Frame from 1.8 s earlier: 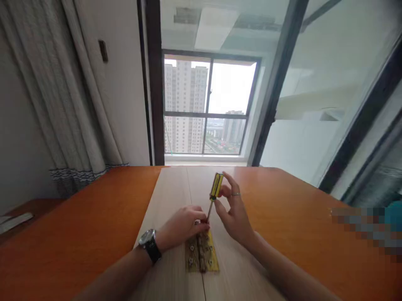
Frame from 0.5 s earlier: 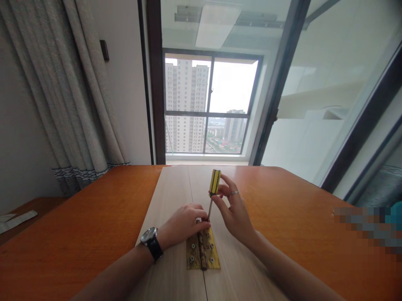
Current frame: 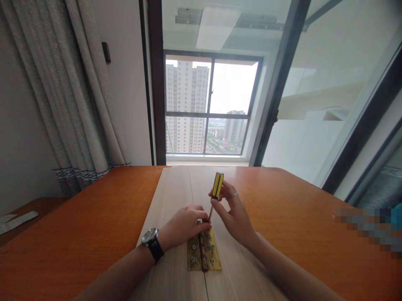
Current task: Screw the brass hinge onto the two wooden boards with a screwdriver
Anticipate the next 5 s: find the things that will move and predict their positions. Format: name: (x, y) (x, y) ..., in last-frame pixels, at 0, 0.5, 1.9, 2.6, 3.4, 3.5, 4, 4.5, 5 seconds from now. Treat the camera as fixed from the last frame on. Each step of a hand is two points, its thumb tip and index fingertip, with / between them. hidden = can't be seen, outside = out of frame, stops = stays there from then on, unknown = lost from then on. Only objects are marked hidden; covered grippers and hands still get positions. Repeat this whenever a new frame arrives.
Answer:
right hand: (214, 199)/(216, 181) (214, 198)/(217, 177) (211, 199)/(212, 183) (215, 197)/(212, 187) (219, 197)/(223, 173) (219, 197)/(226, 173) (215, 197)/(214, 183) (219, 197)/(224, 174) (220, 197)/(227, 172)

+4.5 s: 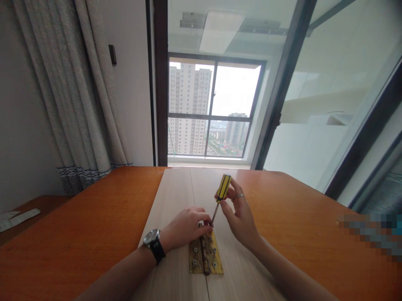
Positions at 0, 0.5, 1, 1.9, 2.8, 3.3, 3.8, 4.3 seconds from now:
right hand: (221, 200)/(227, 177) (222, 200)/(230, 175) (216, 202)/(231, 175) (220, 202)/(216, 192) (220, 200)/(216, 190) (218, 199)/(216, 191) (223, 199)/(219, 186) (221, 197)/(219, 185)

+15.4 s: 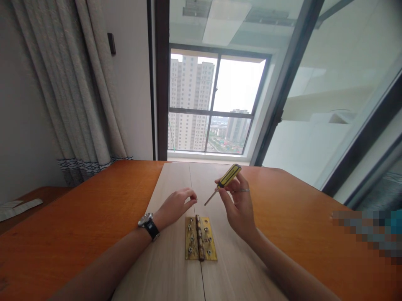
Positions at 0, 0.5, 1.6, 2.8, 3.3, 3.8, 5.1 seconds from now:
yellow and black screwdriver: (224, 181) (218, 193) (220, 196) (225, 198) (225, 198) (220, 195) (218, 195)
left hand: (196, 202)/(195, 204) (189, 202)/(189, 206) (185, 205)/(190, 206) (187, 204)/(191, 208) (184, 201)/(189, 203) (185, 200)/(190, 201) (195, 199)/(200, 204)
right hand: (221, 189)/(230, 170) (216, 199)/(221, 174) (218, 201)/(222, 174) (223, 194)/(221, 183) (225, 193)/(225, 180) (222, 189)/(224, 173) (219, 191)/(214, 177)

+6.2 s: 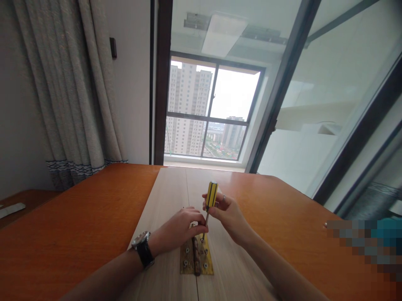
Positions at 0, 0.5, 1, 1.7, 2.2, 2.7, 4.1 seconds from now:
right hand: (207, 209)/(204, 197) (210, 211)/(202, 199) (202, 215)/(198, 203) (206, 216)/(205, 203) (207, 214)/(200, 204) (207, 216)/(205, 207) (214, 210)/(205, 201)

